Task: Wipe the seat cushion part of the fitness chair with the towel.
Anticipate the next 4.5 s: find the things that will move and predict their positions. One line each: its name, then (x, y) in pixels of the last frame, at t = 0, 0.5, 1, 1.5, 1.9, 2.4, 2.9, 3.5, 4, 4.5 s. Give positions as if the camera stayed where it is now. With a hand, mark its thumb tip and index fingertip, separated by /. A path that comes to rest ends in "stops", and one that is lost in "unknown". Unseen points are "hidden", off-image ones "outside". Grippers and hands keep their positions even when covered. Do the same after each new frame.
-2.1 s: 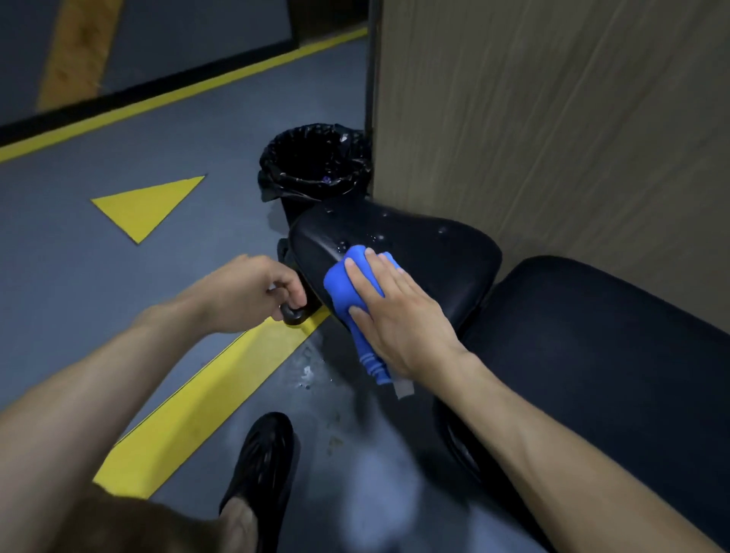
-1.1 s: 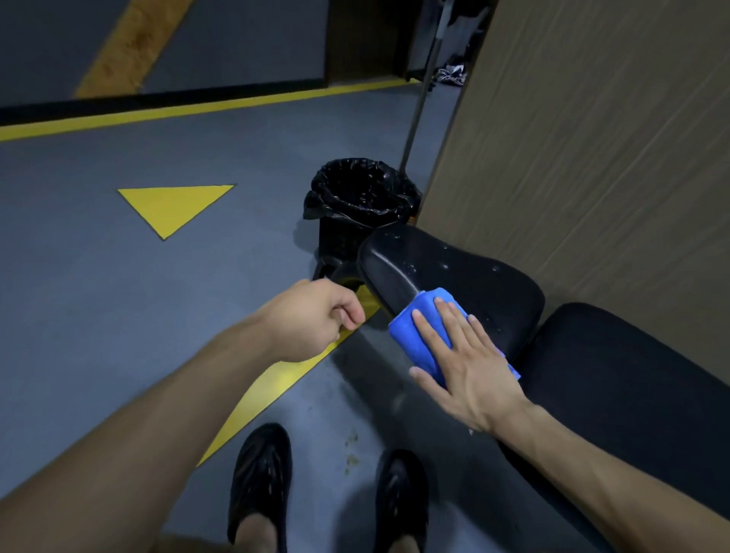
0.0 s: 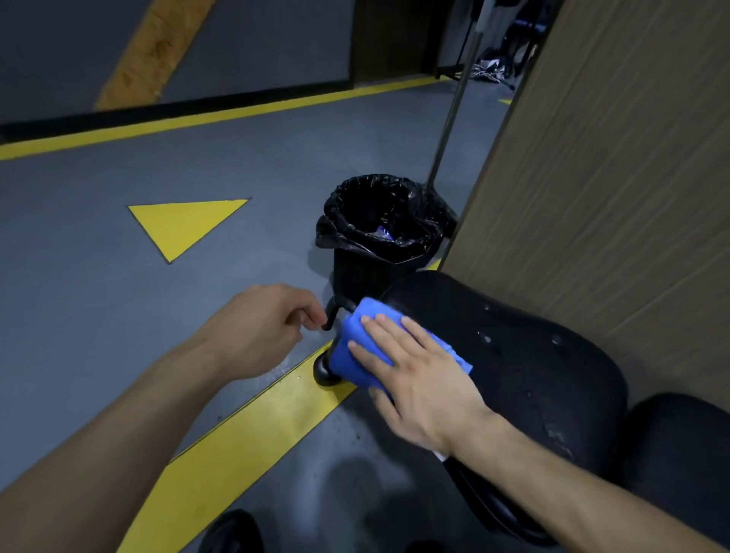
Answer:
blue microfiber towel: (367, 336) (380, 306) (446, 298) (440, 325) (470, 377) (547, 461) (594, 350) (590, 367) (478, 456) (422, 310)
left hand: (286, 314)/(322, 323) (312, 295)/(341, 311) (368, 303)/(401, 316) (392, 278)/(415, 288) (423, 301)/(451, 323) (425, 325)/(455, 356) (401, 301)/(426, 315) (400, 306)/(424, 325) (365, 318)/(392, 339) (328, 287)/(355, 304)
right hand: (371, 384)/(358, 340) (382, 339)/(385, 292) (448, 309)/(457, 280) (434, 361)/(446, 317) (464, 415)/(482, 364) (537, 499)/(570, 459) (604, 349)/(613, 362) (600, 373)/(615, 354) (443, 525)/(474, 460) (400, 332)/(426, 299)

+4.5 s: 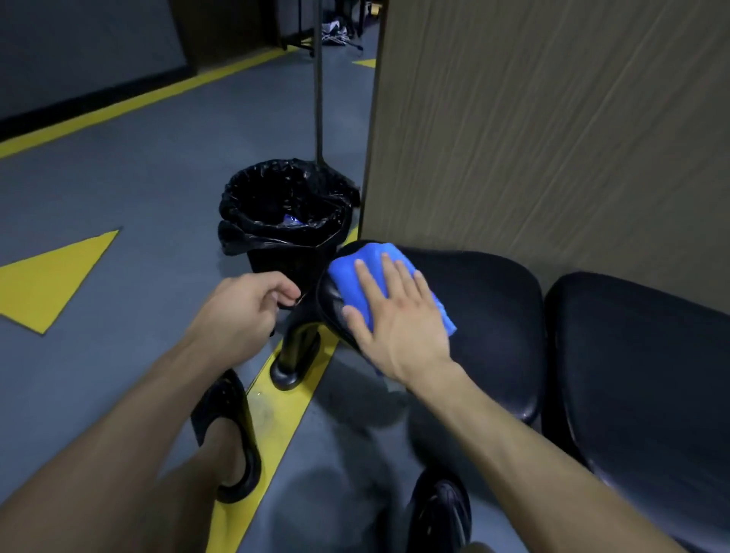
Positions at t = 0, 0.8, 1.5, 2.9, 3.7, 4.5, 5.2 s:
blue microfiber towel: (365, 279) (509, 270) (519, 289) (400, 256) (343, 252) (329, 258) (297, 344)
left hand: (265, 290)/(299, 296) (267, 297)/(302, 304) (332, 253)/(360, 262) (333, 263)/(353, 258) (297, 273)/(324, 265) (263, 237)/(291, 236) (234, 261)/(260, 262)
right hand: (353, 307)/(364, 268) (508, 266)/(524, 259) (518, 354)/(520, 319) (389, 227)/(401, 250) (323, 233)/(334, 246) (309, 249)/(317, 253) (300, 359)/(302, 338)

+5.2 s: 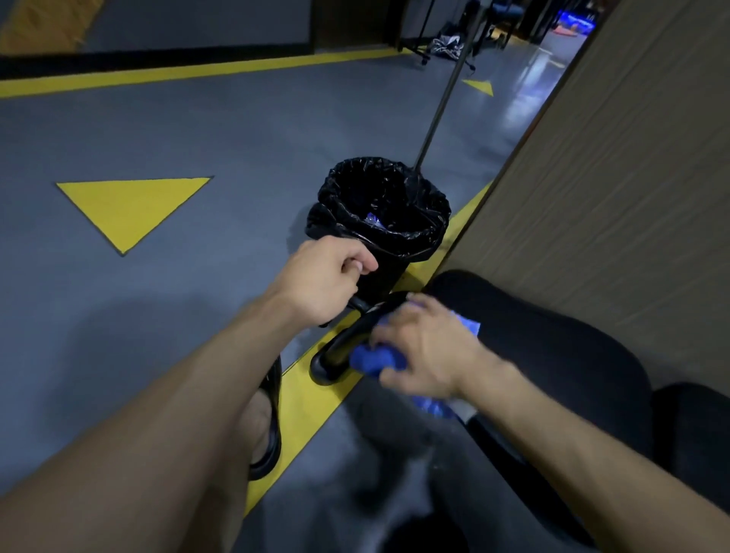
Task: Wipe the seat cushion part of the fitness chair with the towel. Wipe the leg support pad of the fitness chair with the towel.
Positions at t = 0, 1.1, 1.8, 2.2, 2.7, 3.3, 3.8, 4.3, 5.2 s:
blue microfiber towel: (382, 360) (445, 394) (507, 460) outside outside outside outside outside outside
left hand: (353, 258)/(377, 268) (365, 289)/(387, 301) (384, 320)/(407, 335) (424, 397)/(454, 425) (450, 391)/(472, 416) (479, 373)/(503, 400) (501, 389)/(530, 421) (500, 389)/(526, 417) (506, 401)/(529, 429)
right hand: (386, 379)/(385, 355) (493, 468)/(439, 405) outside/(510, 465) outside outside/(550, 517) outside outside outside outside/(671, 497)

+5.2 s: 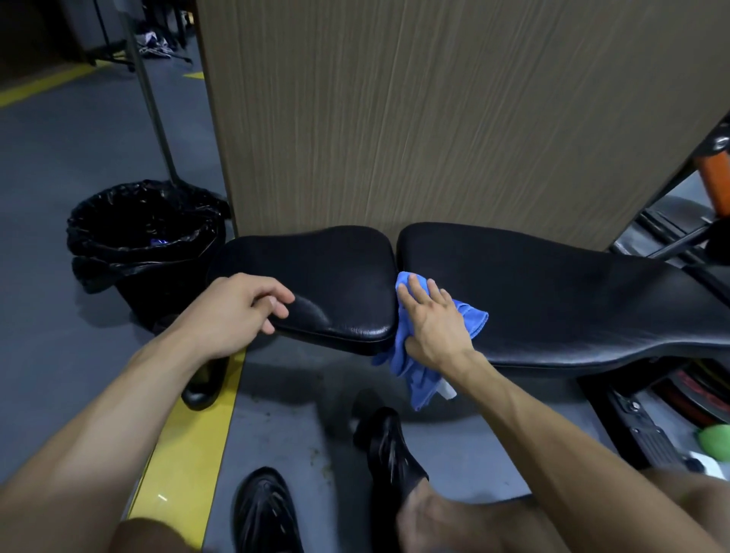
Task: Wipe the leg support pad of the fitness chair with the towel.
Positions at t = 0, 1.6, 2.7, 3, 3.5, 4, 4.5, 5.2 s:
blue microfiber towel: (424, 331) (464, 367) (435, 342) (526, 344) (536, 345) (556, 351) (634, 326) (627, 333)
left hand: (270, 295)/(293, 301) (434, 296)/(451, 290) (455, 292)/(471, 293) (458, 307)/(470, 306) (519, 308)/(530, 304) (537, 307)/(543, 297) (539, 311)/(547, 297) (591, 313)/(611, 309)
right hand: (418, 340)/(406, 288) (464, 393)/(491, 342) (461, 349)/(473, 368) (558, 342)/(562, 357) (566, 331)/(567, 362) (584, 340)/(583, 356) (663, 322)/(665, 361) (659, 333)/(641, 348)

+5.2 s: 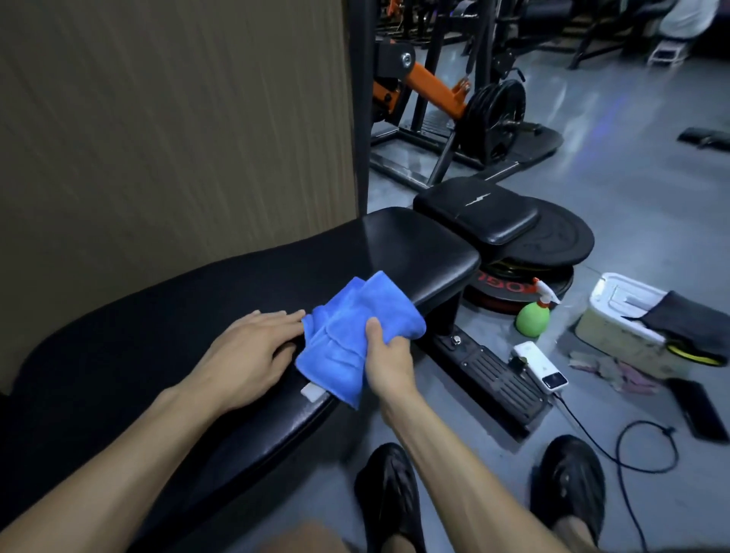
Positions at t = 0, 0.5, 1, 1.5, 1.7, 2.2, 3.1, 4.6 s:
blue microfiber towel: (354, 331) (442, 264) (379, 279) (343, 298) (383, 247) (260, 267) (129, 499) (437, 292)
left hand: (289, 344)/(315, 321) (342, 280)/(354, 265) (316, 256)/(333, 241) (249, 274)/(270, 256) (219, 308)/(240, 290) (88, 357)/(111, 324) outside (346, 298)/(353, 288)
right hand: (372, 320)/(381, 331) (461, 249)/(487, 259) (369, 254)/(363, 231) (332, 281)/(316, 252) (367, 233)/(387, 206) (244, 263)/(251, 243) (113, 531)/(41, 496) (428, 302)/(454, 261)

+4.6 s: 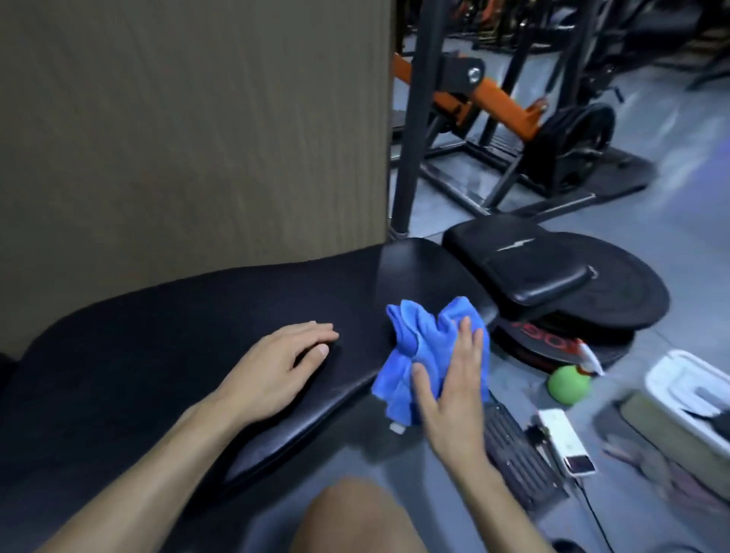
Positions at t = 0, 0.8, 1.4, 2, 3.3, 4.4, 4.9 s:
blue microfiber towel: (431, 353) (495, 318) (442, 240) (461, 256) (479, 284) (545, 279) (565, 263)
left hand: (323, 344)/(337, 332) (425, 276)/(432, 271) (406, 263)/(413, 254) (403, 267)/(409, 258) (414, 271)/(418, 258) (416, 271)/(419, 262) (419, 271)/(420, 267)
right hand: (419, 363)/(458, 322) (508, 309)/(499, 316) (421, 239)/(438, 239) (459, 243)/(467, 261) (476, 274)/(479, 280) (563, 264)/(601, 284) (559, 257)/(582, 275)

